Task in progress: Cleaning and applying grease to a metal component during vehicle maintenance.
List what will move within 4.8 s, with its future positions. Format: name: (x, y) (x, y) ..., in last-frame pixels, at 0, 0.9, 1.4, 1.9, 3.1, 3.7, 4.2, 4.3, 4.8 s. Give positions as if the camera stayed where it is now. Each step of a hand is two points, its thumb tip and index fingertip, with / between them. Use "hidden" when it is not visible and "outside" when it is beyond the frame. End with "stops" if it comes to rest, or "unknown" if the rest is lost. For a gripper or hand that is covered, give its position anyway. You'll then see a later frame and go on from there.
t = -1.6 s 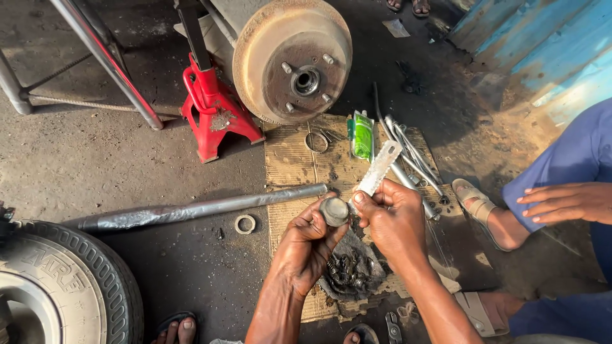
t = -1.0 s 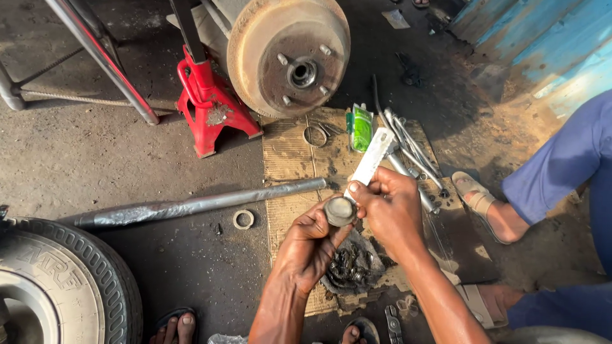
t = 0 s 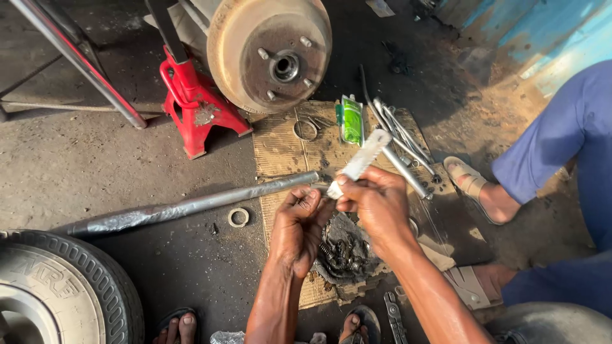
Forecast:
round metal grease cap: (322, 191) (313, 190) (329, 204) (326, 217) (312, 208) (309, 191) (302, 198) (304, 201) (304, 205)
flat metal scraper blade: (360, 163) (355, 186) (363, 187) (355, 204) (343, 202) (338, 206) (359, 190) (351, 192) (342, 202)
left hand: (312, 192)/(312, 187) (304, 197)/(306, 176) (317, 202)/(323, 196) (318, 192)/(325, 215) (303, 187)/(312, 212) (304, 202)/(306, 181) (290, 193)/(300, 185) (291, 193)/(304, 189) (296, 201)/(305, 191)
right hand: (342, 184)/(338, 180) (345, 187)/(345, 176) (345, 192)/(343, 183) (347, 214)/(334, 213) (333, 204)/(328, 200) (339, 200)/(331, 200) (349, 193)/(346, 183) (341, 196)/(338, 187) (330, 201)/(325, 198)

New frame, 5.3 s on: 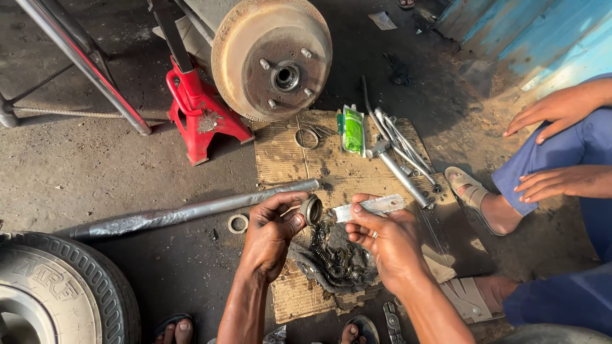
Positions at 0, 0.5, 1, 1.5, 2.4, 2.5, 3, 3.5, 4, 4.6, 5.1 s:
round metal grease cap: (311, 209) (319, 219) (308, 210) (267, 197) (266, 199) (266, 198) (272, 195) (273, 196) (273, 194) (279, 197) (310, 209)
flat metal scraper blade: (367, 207) (357, 208) (347, 219) (395, 224) (298, 285) (298, 284) (299, 279) (313, 268) (294, 280) (358, 239) (345, 229)
left hand: (305, 222)/(307, 198) (311, 221)/(312, 206) (299, 214)/(297, 191) (253, 200)/(262, 188) (251, 200)/(260, 190) (251, 199)/(260, 190) (255, 196)/(265, 188) (257, 194)/(267, 186) (257, 194)/(267, 184) (260, 195)/(273, 186) (292, 200)/(309, 194)
right hand: (356, 208)/(353, 202) (342, 211)/(340, 203) (346, 215)/(342, 213) (379, 224)/(376, 218) (295, 305)/(294, 282) (299, 292)/(301, 273) (446, 192)/(426, 188) (315, 284)/(318, 278) (295, 307)/(293, 293) (362, 245)/(363, 240) (360, 238)/(353, 226)

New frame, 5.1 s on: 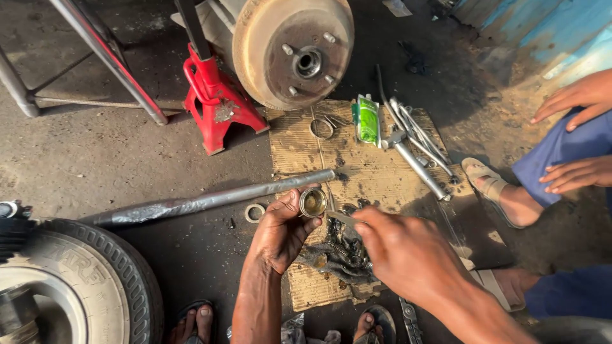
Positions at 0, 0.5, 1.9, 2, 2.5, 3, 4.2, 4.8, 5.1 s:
round metal grease cap: (314, 202) (323, 208) (325, 207) (318, 204) (304, 195) (318, 206) (303, 214) (279, 198) (253, 200)
flat metal scraper blade: (348, 221) hidden (369, 217) (365, 211) (373, 206) (358, 209) (361, 213) (347, 212) (337, 259)
left hand: (296, 192)/(313, 187) (311, 188)/(325, 206) (320, 217)/(313, 195) (313, 212)/(303, 191) (292, 200)/(293, 182) (306, 202)/(314, 190) (299, 182)/(306, 212) (262, 179)/(284, 195) (231, 185)/(254, 196)
right hand: (363, 230)/(357, 219) (360, 225)/(339, 203) (348, 225)/(341, 233) (345, 222)/(339, 230) (351, 213)/(343, 228) (343, 223)/(339, 226) (350, 227)/(343, 224) (350, 221)/(343, 221) (355, 269)/(353, 252)

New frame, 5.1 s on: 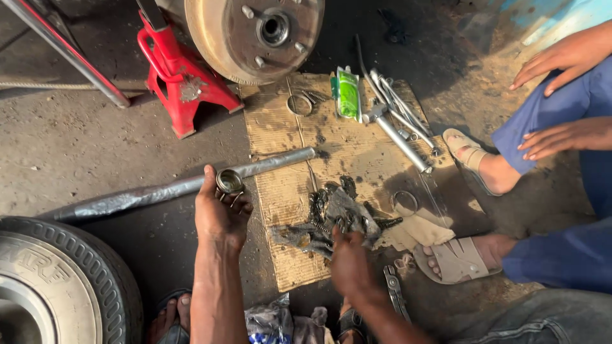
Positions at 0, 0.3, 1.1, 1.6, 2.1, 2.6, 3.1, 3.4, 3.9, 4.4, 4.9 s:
round metal grease cap: (229, 182) (234, 178) (239, 178) (237, 175) (224, 172) (233, 180) (288, 187) (320, 191) (334, 188) hidden hidden
flat metal scraper blade: (317, 237) (314, 264) (309, 274) (315, 269) (282, 277) (242, 255) stops
light grey wiping cloth: (311, 328) (311, 328) (311, 328) (311, 328) (311, 328) outside (329, 196) (343, 162) (361, 148) (341, 141) (346, 146)
left hand: (205, 166)/(231, 178) (210, 165)/(234, 176) (215, 164)/(236, 177) (212, 161)/(236, 174) (198, 160)/(223, 172) (210, 163)/(236, 175) (296, 176)/(311, 179) (318, 185)/(328, 189) (341, 195)/(334, 187) (314, 170)/(326, 179) (329, 176)/(341, 194)
right hand: (340, 246)/(338, 229) (311, 280)/(320, 268) (307, 284)/(300, 284) (319, 290)/(321, 262) (292, 280)/(295, 266) (322, 291)/(334, 284) (344, 197)/(337, 169) (331, 202)/(337, 179) (366, 183)/(359, 173) (340, 202)/(336, 176) (348, 198)/(351, 193)

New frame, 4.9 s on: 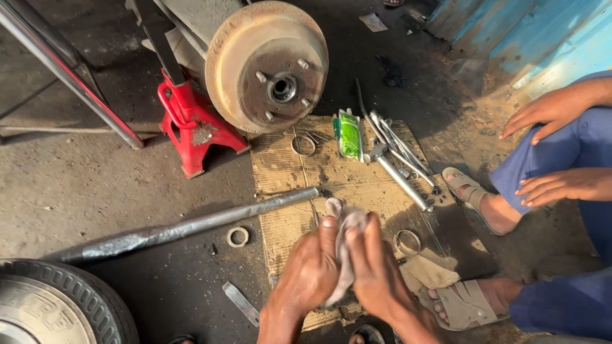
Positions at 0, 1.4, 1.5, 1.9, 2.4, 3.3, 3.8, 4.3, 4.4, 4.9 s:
round metal grease cap: hidden hidden (370, 243) (343, 225) (347, 242) hidden hidden (332, 213) (336, 208) (292, 200)
light grey wiping cloth: (344, 248) (368, 251) (388, 230) (385, 214) (352, 260) (350, 256) (343, 252) (339, 223) (345, 210) (368, 254)
left hand: (330, 222)/(343, 237) (355, 258)/(361, 237) (361, 253)/(361, 232) (337, 230)/(340, 213) (341, 229)/(350, 229) (329, 250)/(344, 249) (327, 225)/(336, 245) (329, 213)/(332, 210) (331, 216)/(331, 200) (292, 213)/(289, 185)
right hand: (349, 240)/(352, 234) (373, 226)/(373, 228) (385, 226)/(384, 215) (395, 221)/(395, 202) (369, 227)/(356, 212) (361, 243)/(365, 217) (367, 242)/(349, 224) (344, 213)/(339, 199) (341, 217)/(335, 208) (403, 213)/(399, 201)

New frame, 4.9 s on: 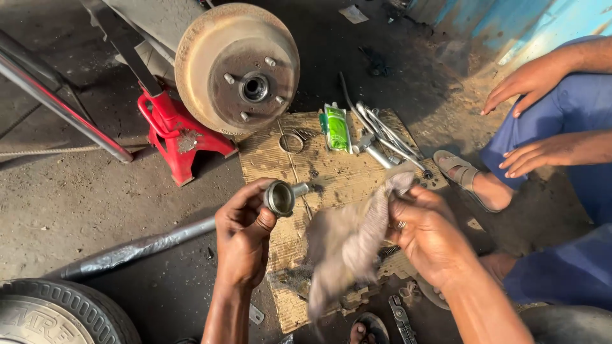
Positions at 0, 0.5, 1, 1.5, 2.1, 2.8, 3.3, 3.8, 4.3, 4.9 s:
round metal grease cap: (279, 198) (305, 224) (320, 221) (337, 217) (254, 190) (294, 205) (330, 228) (339, 238) (334, 227) (326, 208)
light grey wiping cloth: (354, 244) (303, 238) (332, 277) (337, 241) (354, 230) (357, 202) (336, 227) (341, 243) (346, 210) (358, 242)
left hand: (280, 210)/(275, 184) (299, 209)/(311, 220) (313, 242)/(338, 216) (333, 223)/(329, 216) (248, 203)/(250, 176) (266, 191)/(300, 200) (325, 206)/(346, 217) (330, 215)/(331, 235) (333, 210)/(342, 225) (323, 227)/(331, 199)
right hand: (388, 201)/(385, 190) (342, 239)/(323, 225) (359, 237)/(352, 239) (341, 253)/(334, 251) (387, 214)/(372, 199) (387, 205)/(382, 173) (338, 225)/(348, 192) (344, 234)/(353, 207) (345, 230)/(356, 196) (381, 227)/(350, 217)

